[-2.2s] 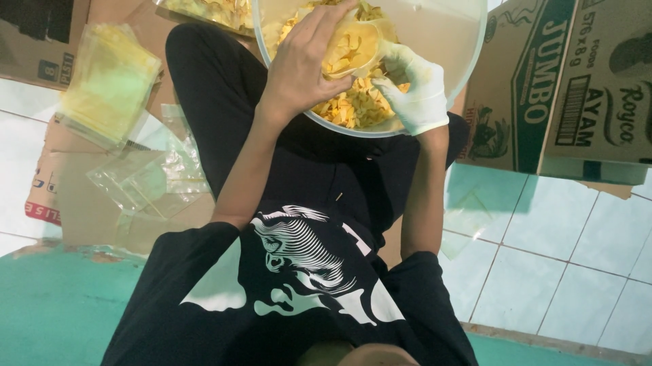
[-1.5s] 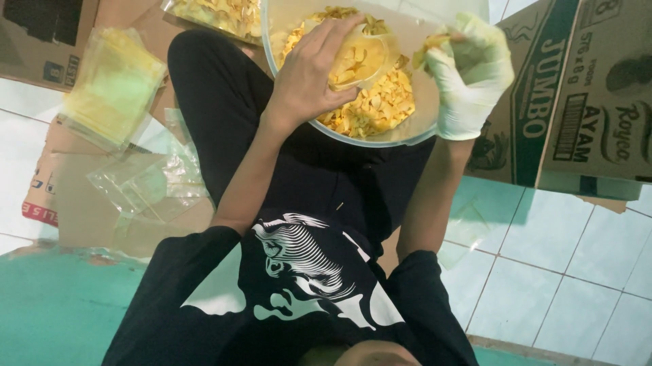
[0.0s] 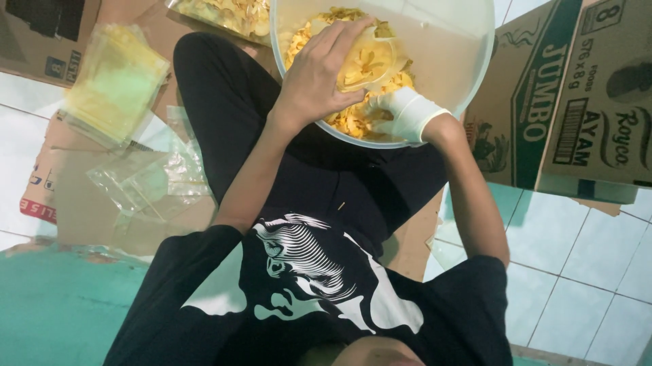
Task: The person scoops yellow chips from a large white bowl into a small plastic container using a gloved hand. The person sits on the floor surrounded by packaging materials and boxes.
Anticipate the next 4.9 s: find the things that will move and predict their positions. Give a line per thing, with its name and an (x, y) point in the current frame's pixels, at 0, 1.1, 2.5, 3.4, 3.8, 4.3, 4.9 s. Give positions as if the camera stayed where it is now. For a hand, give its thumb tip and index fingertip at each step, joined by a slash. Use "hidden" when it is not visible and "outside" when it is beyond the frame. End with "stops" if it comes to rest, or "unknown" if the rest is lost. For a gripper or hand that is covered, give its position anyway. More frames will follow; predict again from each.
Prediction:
handful of yellow chips: hidden (414, 69) (431, 29) (399, 79) (389, 95) (395, 77) (404, 71)
right hand: (371, 129)/(368, 115) (407, 69)/(409, 53) (432, 24)/(427, 24) (372, 123)/(371, 107) (375, 97)/(377, 91) (393, 91)/(397, 66) (394, 85)/(406, 61)

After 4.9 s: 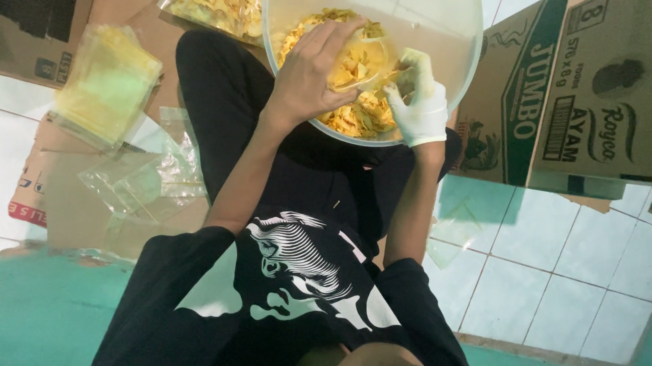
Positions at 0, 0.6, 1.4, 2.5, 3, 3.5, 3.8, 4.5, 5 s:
handful of yellow chips: (399, 73) (404, 58) hidden hidden (376, 94) (375, 93) (375, 96) (374, 96) (386, 89)
right hand: (390, 87)/(401, 63) (395, 56)/(415, 54) (346, 126)/(334, 110) (357, 109)/(351, 100) (359, 97)/(363, 77) (361, 98)/(366, 81) (361, 103)/(363, 98) (364, 99)/(364, 95) (373, 88)/(373, 68)

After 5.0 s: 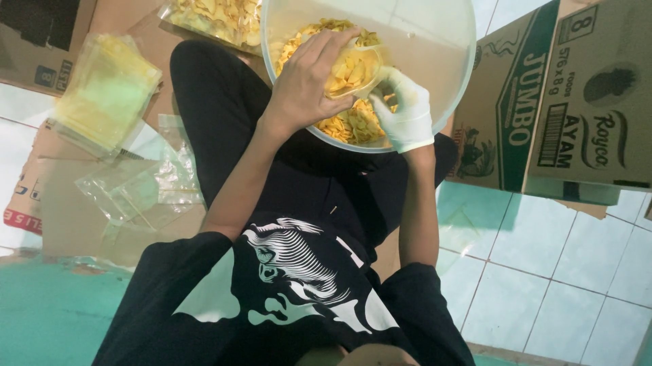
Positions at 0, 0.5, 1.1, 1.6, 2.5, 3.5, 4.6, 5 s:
handful of yellow chips: (385, 96) (426, 61) (368, 75) hidden hidden (380, 92) (399, 75) (418, 71)
right hand: (372, 95)/(372, 76) (426, 61)/(443, 54) (372, 76)/(373, 64) (357, 115)/(364, 118) (365, 120)/(359, 113) (378, 96)/(374, 83) (396, 75)/(406, 64) (421, 76)/(444, 68)

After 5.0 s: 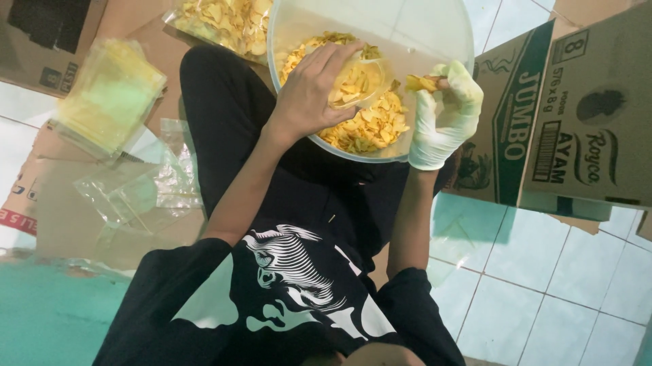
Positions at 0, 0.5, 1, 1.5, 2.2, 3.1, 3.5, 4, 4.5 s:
handful of yellow chips: (423, 83) (397, 74) (376, 67) hidden hidden hidden (390, 99) (394, 93) (397, 86)
left hand: (360, 106)/(361, 45) (352, 107)/(361, 46) (375, 108)/(363, 46) (363, 105)/(363, 48) stops
right hand: (425, 88)/(448, 82) (397, 75)/(413, 75) (383, 69)/(390, 68) (405, 94)/(401, 66) (348, 144)/(350, 132) (359, 127)/(360, 116) (382, 101)/(382, 88) (387, 97)/(390, 79) (391, 92)/(393, 77)

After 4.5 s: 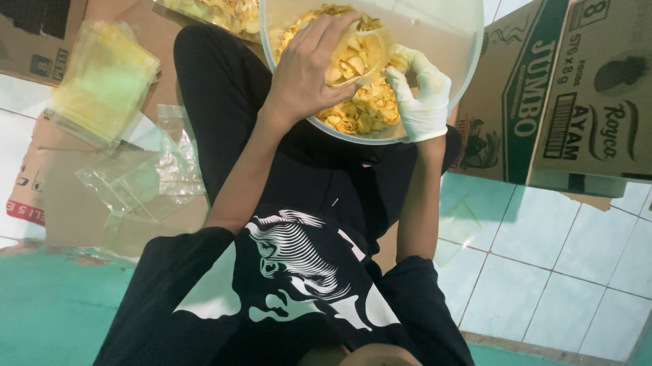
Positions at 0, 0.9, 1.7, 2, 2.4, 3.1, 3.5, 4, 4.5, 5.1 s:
handful of yellow chips: (397, 61) hidden (381, 94) (383, 92) (381, 89) (398, 76) (398, 71) (414, 57) (380, 47) hidden
right hand: (391, 68)/(393, 51) (383, 72)/(386, 47) (369, 99)/(368, 89) (369, 97)/(369, 74) (372, 92)/(371, 80) (399, 80)/(396, 56) (393, 76)/(401, 59) (409, 59)/(423, 45) (373, 41)/(389, 38) (405, 50)/(400, 40)

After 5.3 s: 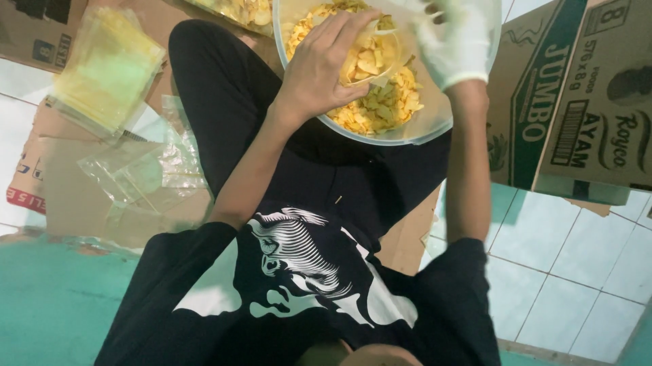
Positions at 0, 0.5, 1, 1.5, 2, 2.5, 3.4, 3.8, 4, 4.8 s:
handful of yellow chips: hidden hidden (394, 91) (396, 85) (398, 86) (397, 85) (395, 91) (398, 87) (401, 83) (424, 62)
right hand: (419, 18)/(426, 11) (368, 130)/(363, 105) (382, 97)/(384, 86) (383, 86)/(385, 75) (388, 87)/(386, 78) (388, 88)/(388, 78) (380, 94)/(382, 77) (390, 89)/(387, 85) (391, 88)/(390, 68) (424, 66)/(440, 52)

